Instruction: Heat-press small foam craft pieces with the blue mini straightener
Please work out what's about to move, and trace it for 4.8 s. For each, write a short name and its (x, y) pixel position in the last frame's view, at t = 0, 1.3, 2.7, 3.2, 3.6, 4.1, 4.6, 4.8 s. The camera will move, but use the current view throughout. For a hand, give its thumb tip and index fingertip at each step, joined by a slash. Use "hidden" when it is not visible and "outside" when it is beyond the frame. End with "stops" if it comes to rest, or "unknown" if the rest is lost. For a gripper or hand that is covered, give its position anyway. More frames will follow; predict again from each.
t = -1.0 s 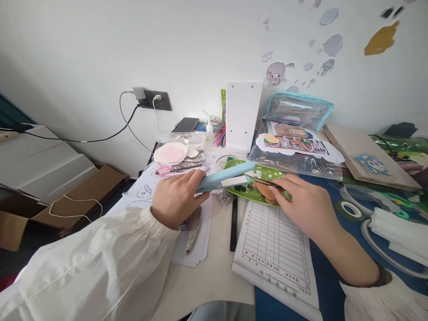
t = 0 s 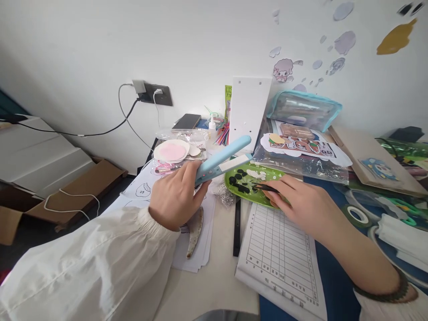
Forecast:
light blue mini straightener: (219, 160) (222, 164) (230, 174) (238, 179) (245, 188) (245, 194) (242, 196) (239, 195)
black tweezers: (269, 188) (264, 186) (269, 189) (294, 176) (294, 184) (306, 181) (318, 195) (303, 198)
small dark foam piece: hidden (255, 188) (238, 179) (243, 185) hidden hidden hidden hidden
left hand: (207, 179)/(200, 166) (208, 181)/(203, 172) (216, 187)/(211, 177) (221, 193)/(218, 179) (225, 199)/(225, 183) (225, 202)/(227, 185) (226, 206)/(223, 189) (224, 202)/(223, 187)
right hand: (274, 194)/(267, 186) (272, 189)/(269, 186) (268, 191)/(262, 191) (293, 172)/(283, 186) (290, 174)/(299, 202) (281, 187)/(286, 192) (281, 201)/(278, 190) (276, 203)/(271, 190)

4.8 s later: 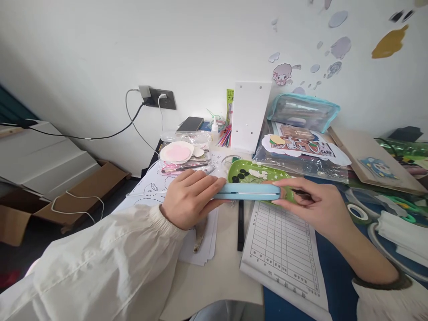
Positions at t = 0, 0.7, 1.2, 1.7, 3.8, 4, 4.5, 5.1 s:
light blue mini straightener: (242, 192) (244, 195) (243, 193) (244, 189) (245, 183) (246, 186) (247, 192) (248, 193)
black tweezers: (302, 193) (296, 200) (294, 199) (291, 197) (291, 177) (299, 178) (315, 183) (309, 187)
left hand: (228, 198)/(227, 184) (230, 202)/(230, 189) (230, 201)/(229, 186) (229, 198)/(228, 181) (232, 190)/(224, 203) (233, 197)/(227, 188) (235, 204)/(226, 187) (233, 203)/(230, 187)
right hand: (277, 199)/(273, 186) (279, 201)/(272, 192) (278, 198)/(271, 188) (277, 198)/(273, 179) (288, 175)/(284, 195) (280, 190)/(276, 178) (280, 200)/(283, 187) (280, 202)/(278, 188)

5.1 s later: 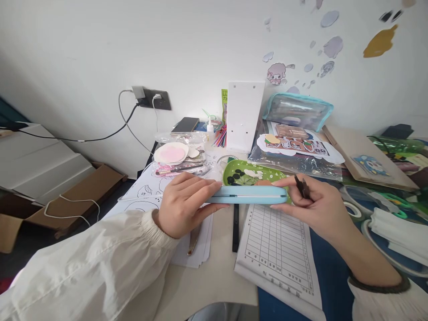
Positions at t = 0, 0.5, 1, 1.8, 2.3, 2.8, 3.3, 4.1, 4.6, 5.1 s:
light blue mini straightener: (242, 194) (243, 196) (242, 195) (242, 193) (241, 195) (239, 185) (237, 174) (235, 176) stops
black tweezers: (302, 187) (302, 189) (301, 189) (296, 190) (294, 193) (293, 186) (290, 174) (265, 188) (260, 187) (259, 187)
left hand: (227, 204)/(223, 188) (227, 204)/(224, 190) (228, 205)/(225, 190) (227, 205)/(224, 189) (228, 205)/(224, 191) (229, 200)/(221, 179) (223, 184)/(219, 190) (223, 184)/(214, 198) stops
right hand: (274, 202)/(273, 188) (275, 203)/(277, 194) (273, 200)/(276, 194) (274, 201)/(275, 192) (272, 202)/(277, 196) (273, 200)/(273, 175) (291, 180)/(286, 175) (277, 192)/(267, 185) (274, 193)/(264, 186) (273, 193)/(264, 187)

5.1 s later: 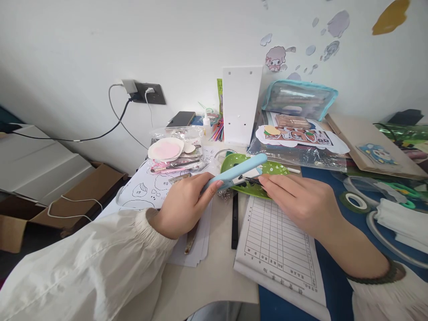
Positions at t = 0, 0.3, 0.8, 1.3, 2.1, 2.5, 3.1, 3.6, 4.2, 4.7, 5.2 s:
light blue mini straightener: (234, 173) (234, 173) (216, 158) (219, 161) (219, 160) (219, 159) (220, 158) (222, 160) (223, 164) (223, 167) (222, 160)
black tweezers: (258, 181) (258, 181) (265, 180) (266, 183) (272, 185) (272, 186) (267, 186) (267, 186) (273, 186) (274, 183) (267, 174)
small dark foam piece: (241, 177) (241, 177) (251, 180) (251, 182) hidden hidden hidden hidden hidden hidden hidden
small green foam piece: hidden hidden hidden hidden hidden hidden hidden hidden (253, 183) (252, 181) (244, 167)
left hand: (221, 181)/(211, 194) (221, 181)/(212, 195) (205, 169)/(199, 183) (208, 171)/(204, 181) (208, 170)/(205, 181) (207, 170)/(204, 180) (210, 171)/(211, 175) (211, 172)/(211, 174) (214, 175)/(213, 178) (215, 176)/(213, 180) (212, 173)/(212, 174)
right hand: (273, 187)/(263, 181) (273, 187)/(264, 181) (276, 183)/(270, 179) (272, 183)/(264, 177) (274, 186)/(265, 181) (275, 187)/(266, 182) (271, 187)/(263, 184) (272, 187)/(260, 182) (270, 186)/(260, 184) (270, 183)/(261, 179) (267, 176)/(261, 177)

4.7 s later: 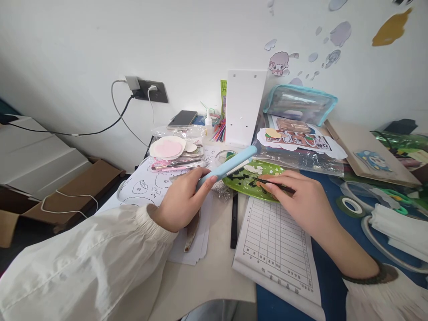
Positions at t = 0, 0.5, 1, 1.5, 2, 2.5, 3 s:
black tweezers: (274, 185) (267, 176) (269, 174) (266, 177) stops
small green foam piece: (253, 182) (245, 168) (246, 160) (241, 165) (242, 169) stops
right hand: (270, 184)/(261, 181) (267, 177)/(261, 179) (274, 176)/(267, 173) (268, 179)/(261, 179) (265, 181)/(261, 182) (267, 181)/(263, 176) (268, 181)/(265, 177)

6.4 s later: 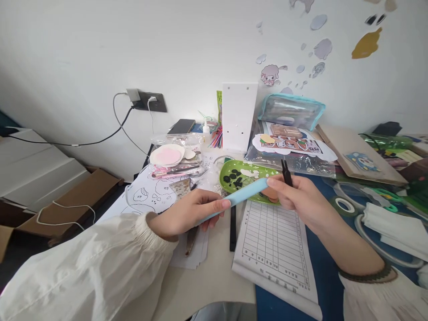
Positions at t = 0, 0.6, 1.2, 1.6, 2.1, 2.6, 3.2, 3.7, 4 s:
light blue mini straightener: (235, 197) (234, 198) (236, 199) (238, 198) (239, 198) (237, 198) (225, 185) stops
black tweezers: (287, 175) (280, 173) (286, 172) (292, 171) (292, 171) (288, 172) (286, 177) (271, 190) (269, 191)
left hand: (232, 199)/(219, 220) (232, 202)/(219, 221) (232, 206)/(223, 222) (233, 204)/(220, 222) (235, 208)/(225, 220) (235, 204)/(224, 224) (223, 183)/(222, 205) (224, 186)/(224, 206) (224, 188)/(224, 207)
right hand: (270, 177)/(266, 183) (266, 174)/(268, 190) (268, 176)/(271, 186) (272, 174)/(281, 186) (273, 175)/(278, 186) (270, 176)/(275, 187) (282, 170)/(280, 182) (267, 184)/(260, 192) (265, 185)/(257, 191)

